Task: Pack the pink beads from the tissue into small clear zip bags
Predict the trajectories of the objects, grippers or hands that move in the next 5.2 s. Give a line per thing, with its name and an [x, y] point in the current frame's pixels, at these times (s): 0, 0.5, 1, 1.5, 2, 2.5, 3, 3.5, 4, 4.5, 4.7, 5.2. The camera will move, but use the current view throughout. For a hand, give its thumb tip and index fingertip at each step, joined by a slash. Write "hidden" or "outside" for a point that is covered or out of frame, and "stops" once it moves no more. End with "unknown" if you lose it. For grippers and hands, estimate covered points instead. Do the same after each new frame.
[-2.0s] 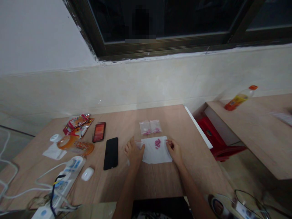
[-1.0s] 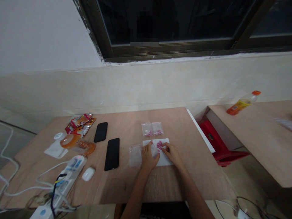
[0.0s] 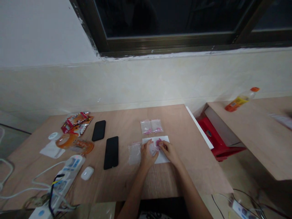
left hand: [156, 152]/[152, 140] [155, 150]/[150, 140] [155, 151]/[151, 140] [154, 150]/[149, 140] [155, 151]/[151, 140] [155, 151]/[151, 140] [155, 151]/[151, 140] [156, 152]/[152, 140] [156, 149]/[151, 140] [150, 143]/[148, 137] stops

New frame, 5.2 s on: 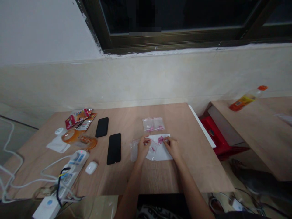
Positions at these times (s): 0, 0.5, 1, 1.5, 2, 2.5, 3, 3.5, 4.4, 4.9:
small clear zip bag: [153, 148] [155, 149] [157, 150] [157, 149] [156, 146] [157, 146] [158, 143] [154, 142] [159, 124] [159, 124]
small clear zip bag: [135, 150] [135, 150] [135, 150] [135, 150] [135, 150] [135, 150] [135, 150] [135, 150] [135, 150] [139, 146]
left hand: [152, 140]/[149, 136] [155, 142]/[151, 138] [154, 143]/[150, 138] [154, 144]/[149, 138] [157, 146]/[152, 139] [159, 147]/[157, 139] [158, 145]/[156, 137] [151, 141]/[148, 132] [140, 147]/[131, 141] [142, 145]/[133, 137]
right hand: [163, 140]/[163, 141] [158, 144]/[158, 146] [161, 144]/[160, 143] [162, 144]/[161, 140] [161, 144]/[161, 139] [160, 146]/[160, 140] [163, 144]/[163, 140] [158, 142]/[159, 133] [166, 128]/[168, 123] [169, 140]/[168, 138]

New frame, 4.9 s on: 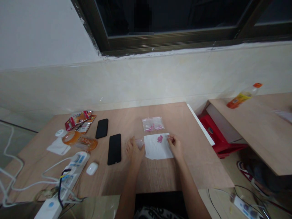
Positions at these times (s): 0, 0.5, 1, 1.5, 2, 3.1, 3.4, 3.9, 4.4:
small clear zip bag: [139, 145] [141, 145] [141, 145] [140, 144] [148, 144] [153, 144] stops
left hand: [142, 144]/[133, 137] [143, 149]/[138, 137] [142, 148]/[137, 137] [142, 148]/[136, 135] [149, 149]/[146, 134] [156, 149]/[152, 134] [156, 149]/[152, 135] [157, 150]/[153, 135] [158, 149]/[154, 135]
right hand: [168, 139]/[167, 137] [164, 139]/[163, 138] [162, 139]/[162, 138] [162, 138]/[162, 138] [162, 138]/[162, 138] [162, 138]/[161, 138] [163, 136]/[162, 135] [162, 136]/[161, 137] [157, 142]/[156, 144]

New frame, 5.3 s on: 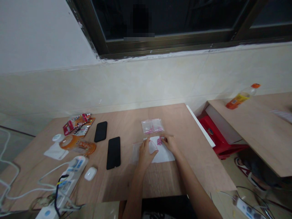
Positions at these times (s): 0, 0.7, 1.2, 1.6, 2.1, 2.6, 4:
small clear zip bag: [152, 147] [153, 145] [137, 145] [135, 146] [139, 145] [155, 148] [145, 144]
left hand: [156, 151]/[150, 137] [157, 150]/[151, 135] [129, 140]/[133, 132] [124, 142]/[132, 133] [136, 141]/[138, 135] [161, 154]/[155, 139] [149, 145]/[143, 135]
right hand: [161, 139]/[160, 137] [158, 141]/[157, 142] [161, 145]/[162, 144] [162, 145]/[161, 145] [162, 143]/[162, 144] [159, 143]/[159, 145] [161, 140]/[161, 142]

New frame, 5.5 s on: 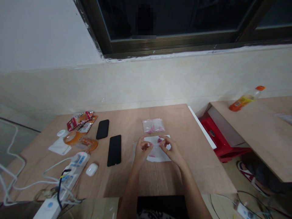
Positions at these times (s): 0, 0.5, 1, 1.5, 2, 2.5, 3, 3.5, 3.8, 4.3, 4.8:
small clear zip bag: [154, 150] [155, 149] [155, 148] [156, 148] [157, 147] [158, 147] [157, 147] [154, 144] [152, 143] [157, 124] [157, 124]
left hand: [154, 145]/[148, 135] [156, 147]/[150, 136] [156, 147]/[150, 139] [157, 147]/[151, 138] [156, 147]/[150, 137] [153, 145]/[148, 138] [155, 147]/[151, 138] [152, 145]/[146, 137] [148, 143]/[141, 135] [138, 144]/[135, 140] [139, 145]/[137, 141]
right hand: [160, 145]/[158, 138] [161, 145]/[159, 138] [160, 145]/[158, 138] [158, 147]/[158, 139] [160, 146]/[162, 138] [163, 145]/[165, 137] [162, 146]/[162, 139] [158, 149]/[158, 140] [157, 144]/[157, 138] [159, 124]/[161, 119] [163, 128]/[163, 124]

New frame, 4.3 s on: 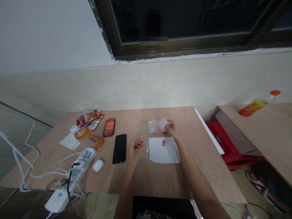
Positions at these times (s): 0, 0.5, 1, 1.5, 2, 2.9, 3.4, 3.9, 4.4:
small clear zip bag: [144, 150] [144, 150] [145, 145] [145, 144] [146, 144] [156, 145] [159, 146] stops
left hand: [144, 143]/[141, 139] [144, 145]/[142, 141] [147, 148]/[140, 141] [148, 146]/[140, 139] [148, 145]/[140, 137] [158, 150]/[152, 134] [162, 152]/[156, 136] stops
right hand: [164, 126]/[166, 120] [168, 129]/[169, 126] [168, 145]/[168, 143] [168, 145]/[167, 144] [167, 144]/[165, 142] [165, 145]/[165, 145] [164, 142]/[162, 142] [167, 142]/[165, 142] [166, 141]/[165, 142]

